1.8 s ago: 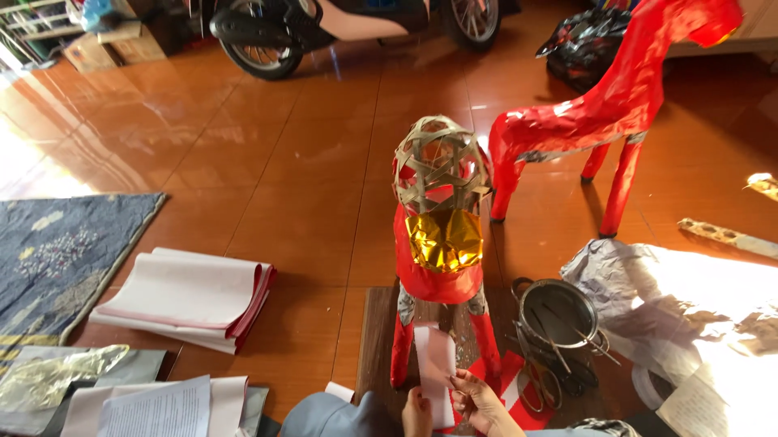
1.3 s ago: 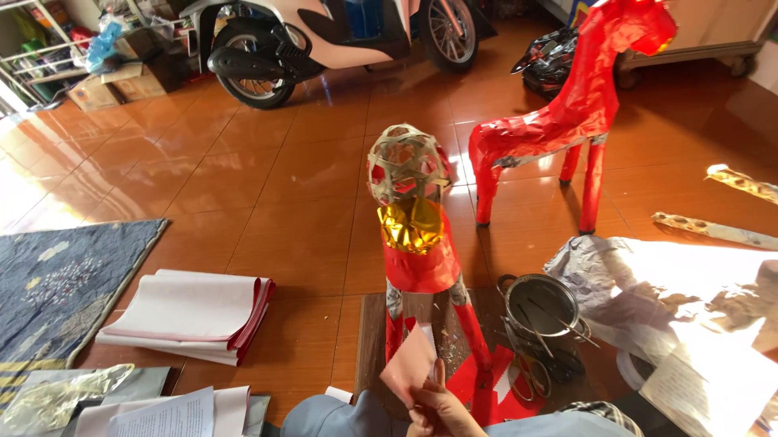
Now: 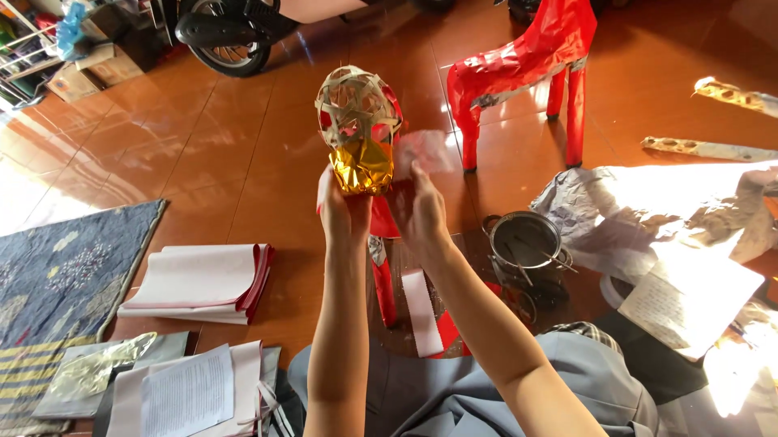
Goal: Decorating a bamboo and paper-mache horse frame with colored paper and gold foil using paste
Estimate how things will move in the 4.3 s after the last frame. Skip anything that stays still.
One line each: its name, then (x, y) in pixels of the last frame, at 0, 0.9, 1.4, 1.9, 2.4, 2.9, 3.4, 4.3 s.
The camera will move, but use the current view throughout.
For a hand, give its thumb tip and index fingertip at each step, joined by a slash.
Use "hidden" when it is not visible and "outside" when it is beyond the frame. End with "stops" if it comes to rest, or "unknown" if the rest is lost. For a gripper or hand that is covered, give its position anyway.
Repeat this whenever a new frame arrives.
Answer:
red paper strip with white back: (413, 158) (420, 129) (406, 121) (385, 111) (389, 107) (392, 111) (392, 119) (388, 133)
left hand: (336, 159)/(344, 155) (315, 130)/(327, 126) (358, 123)/(335, 107) (350, 124)/(337, 110) (355, 126)/(334, 114) (318, 136)/(312, 114) (347, 113)/(339, 116) (366, 220)/(373, 200)
right hand: (412, 167)/(399, 156) (400, 147)/(394, 125) (422, 145)/(409, 146) (382, 119)/(404, 81) (373, 134)/(386, 83) (389, 135)/(391, 70) (382, 133)/(389, 70) (414, 197)/(407, 199)

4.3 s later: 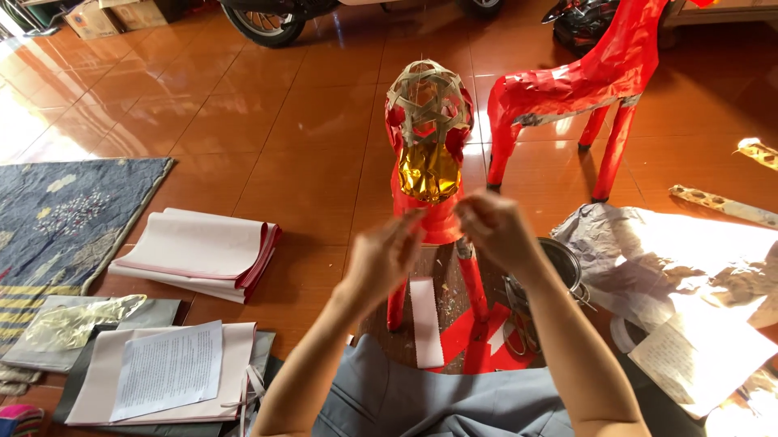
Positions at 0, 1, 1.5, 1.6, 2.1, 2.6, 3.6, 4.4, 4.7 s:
left hand: (418, 229)/(431, 210) (433, 222)/(437, 203) (436, 211)/(437, 203) (436, 210)/(437, 206) (443, 217)/(435, 199) (412, 308)/(412, 310) (424, 354)/(415, 347) (424, 349)/(418, 339) (423, 344)/(420, 341)
right hand: (466, 213)/(459, 214) (434, 204)/(436, 220) (447, 201)/(446, 218) (446, 200)/(446, 220) (460, 219)/(449, 236) (486, 313)/(485, 316) (553, 313)/(549, 300) (531, 307)/(530, 310) (536, 312)/(531, 309)

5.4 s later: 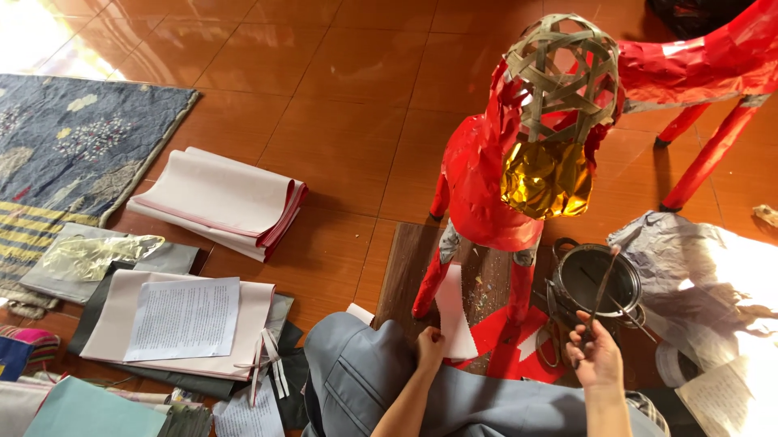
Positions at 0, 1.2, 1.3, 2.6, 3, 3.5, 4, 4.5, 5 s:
red paper strip with white back: (453, 312) (463, 313) (464, 314) (463, 310) (464, 303) (481, 340) (500, 351) (511, 247) (596, 193)
thin paste stick: (602, 288) (476, 312) (479, 318) (484, 286) (525, 316) (611, 312) (643, 364) stops
left hand: (441, 337)/(445, 333) (463, 335)/(463, 338) (462, 336)/(463, 339) (461, 335)/(460, 341) (461, 339)/(468, 330) (473, 339)/(478, 319) (472, 354)/(485, 357) (454, 248)/(466, 249) (476, 168)/(485, 164)
right hand: (593, 319)/(580, 312) (500, 352)/(491, 328) (505, 361)/(495, 339) (491, 328)/(484, 304) (533, 350)/(534, 336) (588, 314)/(590, 301) (537, 304)/(502, 301) (560, 239)/(512, 227) (596, 191)/(566, 157)

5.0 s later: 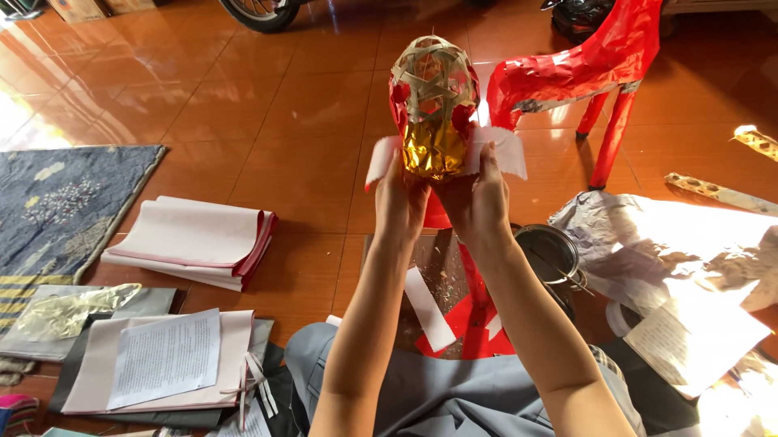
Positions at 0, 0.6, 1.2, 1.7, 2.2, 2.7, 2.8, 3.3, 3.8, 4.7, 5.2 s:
red paper strip with white back: (486, 148) (495, 132) (484, 110) (394, 122) (390, 116) (402, 123) (404, 114) (414, 109) (428, 113) (408, 115) (433, 113)
left hand: (401, 149)/(410, 147) (394, 124)/(407, 134) (455, 120)/(436, 121) (447, 119)/(430, 110) (442, 114)/(414, 89) (436, 122)/(412, 96) (438, 123)/(395, 87) (438, 130)/(398, 105) (427, 119)/(414, 99) (428, 119)/(404, 102) (427, 113)/(376, 88)
right hand: (482, 144)/(459, 125) (474, 127)/(446, 125) (458, 118)/(452, 124) (437, 143)/(441, 89) (447, 122)/(430, 72) (422, 116)/(390, 124) (413, 114)/(400, 112) (429, 121)/(422, 119) (472, 115)/(428, 125) (404, 78)/(415, 35) (459, 90)/(454, 90)

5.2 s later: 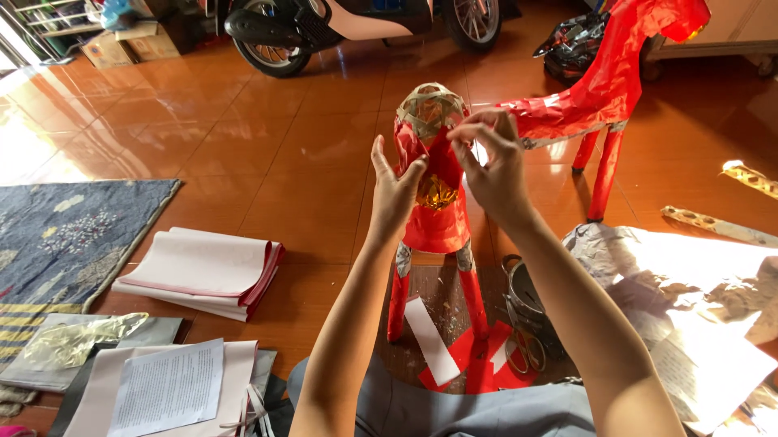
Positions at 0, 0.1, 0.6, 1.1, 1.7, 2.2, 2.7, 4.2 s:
left hand: (425, 156)/(380, 133) (426, 158)/(375, 121) (393, 157)/(394, 143) (366, 216)/(371, 206) (390, 199)/(397, 166) (364, 203)/(372, 179) (382, 199)/(392, 167) (364, 179)/(387, 148)
right hand: (454, 136)/(449, 136) (447, 146)/(443, 142) (474, 159)/(470, 150) (490, 239)/(486, 234) (494, 194)/(485, 184) (505, 298)/(513, 295) (509, 219)/(510, 203) (435, 186)/(416, 157)

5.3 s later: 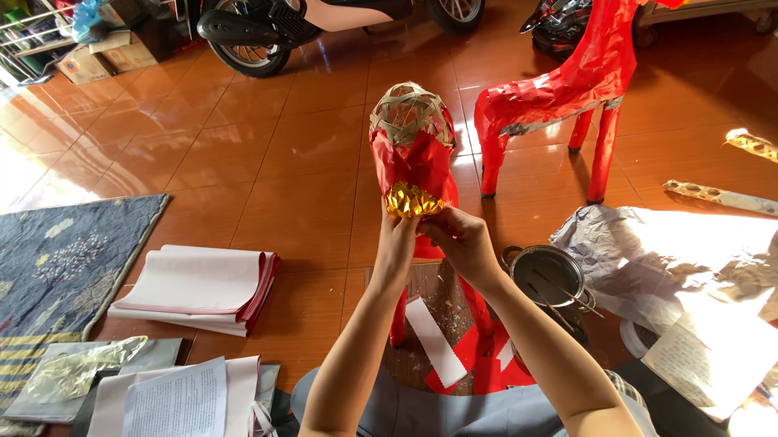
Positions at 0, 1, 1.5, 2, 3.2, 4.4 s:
left hand: (417, 207)/(401, 182) (422, 203)/(425, 202) (419, 206)/(423, 199) (415, 197)/(422, 193) (412, 219)/(420, 211) (406, 232)/(412, 216)
right hand: (418, 226)/(420, 222) (421, 223)/(420, 232) (421, 219)/(424, 232) (429, 221)/(424, 240) (424, 214)/(425, 228) (417, 215)/(427, 239)

